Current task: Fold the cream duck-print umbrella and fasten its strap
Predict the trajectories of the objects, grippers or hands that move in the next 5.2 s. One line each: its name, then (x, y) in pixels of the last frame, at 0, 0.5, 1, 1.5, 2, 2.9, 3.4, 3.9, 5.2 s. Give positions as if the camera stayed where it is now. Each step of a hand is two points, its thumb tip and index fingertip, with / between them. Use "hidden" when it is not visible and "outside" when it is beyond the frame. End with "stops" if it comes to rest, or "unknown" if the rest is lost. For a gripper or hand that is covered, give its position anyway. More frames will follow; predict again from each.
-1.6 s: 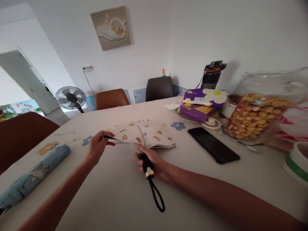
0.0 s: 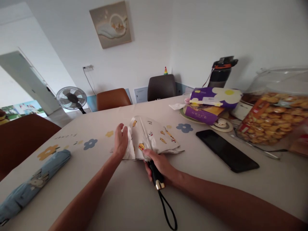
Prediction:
cream duck-print umbrella: (147, 143) (146, 145) (141, 145) (142, 145) (143, 146) (143, 142) (143, 145) (144, 145) (147, 145)
left hand: (127, 127)/(126, 125) (145, 132)/(147, 135) (137, 131)/(145, 132) (114, 129)/(116, 129) (130, 131)/(126, 129) (170, 138)/(175, 140) (122, 138)/(126, 132) (109, 154)/(108, 150) (139, 139)/(136, 134)
right hand: (144, 151)/(147, 166) (141, 153)/(144, 170) (138, 157)/(137, 163) (140, 156)/(140, 168) (140, 154)/(141, 165) (140, 157)/(140, 165) (140, 155)/(141, 164) (143, 149)/(143, 164) (142, 156)/(145, 166)

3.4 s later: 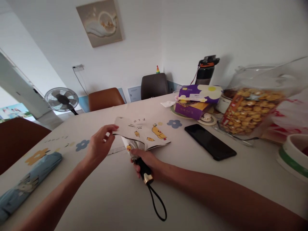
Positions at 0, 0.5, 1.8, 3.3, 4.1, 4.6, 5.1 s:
cream duck-print umbrella: (133, 142) (135, 142) (138, 141) (158, 115) (134, 148) (130, 143) (133, 149)
left hand: (113, 136)/(116, 130) (100, 152)/(99, 149) (130, 136)/(127, 132) (106, 124)/(108, 126) (130, 131)/(131, 128) (157, 137)/(164, 139) (123, 128)/(127, 121)
right hand: (132, 151)/(132, 160) (134, 145)/(134, 159) (134, 152)/(136, 161) (147, 124)/(149, 132) (128, 154)/(128, 166) (127, 160)/(130, 164) (127, 158)/(129, 163)

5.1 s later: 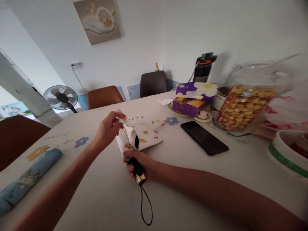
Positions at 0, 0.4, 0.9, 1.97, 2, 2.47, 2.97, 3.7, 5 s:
cream duck-print umbrella: (129, 144) (128, 142) (127, 143) (123, 144) (123, 144) (122, 145) (121, 146) (125, 140) (132, 133)
left hand: (119, 124)/(123, 117) (94, 145)/(93, 143) (92, 150)/(90, 152) (90, 146)/(93, 143) (91, 144)/(94, 140) (103, 128)/(105, 134) (96, 132)/(96, 132) (121, 132)/(121, 135) (112, 128)/(115, 128)
right hand: (124, 153)/(126, 158) (127, 144)/(126, 157) (131, 141)/(127, 159) (125, 150)/(126, 161) (125, 151)/(126, 162) (124, 153)/(126, 164) (123, 156)/(127, 164) (125, 156)/(127, 161) (126, 144)/(129, 154)

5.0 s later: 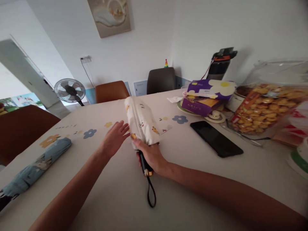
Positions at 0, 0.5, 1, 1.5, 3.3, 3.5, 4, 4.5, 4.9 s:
cream duck-print umbrella: (141, 128) (136, 139) (132, 137) (138, 140) (138, 134) (134, 135) (136, 135) (136, 135) (133, 135)
left hand: (122, 122)/(124, 123) (130, 124)/(129, 119) (159, 129)/(164, 131) (141, 117)/(146, 113) (109, 138)/(115, 140) (104, 132)/(111, 131) (127, 127)/(126, 127) (133, 126)/(132, 129) (133, 126)/(136, 126)
right hand: (135, 139)/(138, 150) (132, 142)/(131, 150) (133, 143)/(131, 156) (131, 145)/(132, 151) (137, 143)/(142, 149) (136, 147)/(141, 153) (135, 150)/(139, 156) (135, 150)/(139, 157) (133, 153)/(137, 158)

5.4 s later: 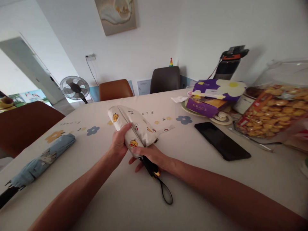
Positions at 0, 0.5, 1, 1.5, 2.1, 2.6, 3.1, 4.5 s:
cream duck-print umbrella: (131, 135) (132, 141) (134, 139) (131, 139) (137, 136) (145, 125) (145, 125) (141, 129)
left hand: (131, 124)/(132, 122) (117, 120)/(122, 122) (130, 119)/(131, 116) (155, 126)/(161, 127) (118, 118)/(123, 114) (120, 122)/(121, 123) (122, 133)/(126, 133) (137, 128)/(133, 125)
right hand: (132, 149)/(131, 146) (131, 151)/(136, 156) (132, 147)/(135, 151) (133, 147)/(135, 150) (135, 145)/(137, 147) (152, 123)/(147, 139) (146, 130)/(150, 139) (139, 139)/(143, 148)

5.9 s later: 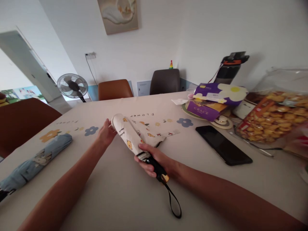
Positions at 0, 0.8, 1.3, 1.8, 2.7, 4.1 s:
left hand: (111, 119)/(115, 121) (120, 127)/(120, 127) (120, 129)/(121, 128) (123, 119)/(129, 124) unknown
right hand: (140, 144)/(139, 161) (143, 140)/(143, 156) (138, 145)/(142, 162) (134, 150)/(139, 165) (134, 150)/(137, 156) (134, 148)/(134, 152)

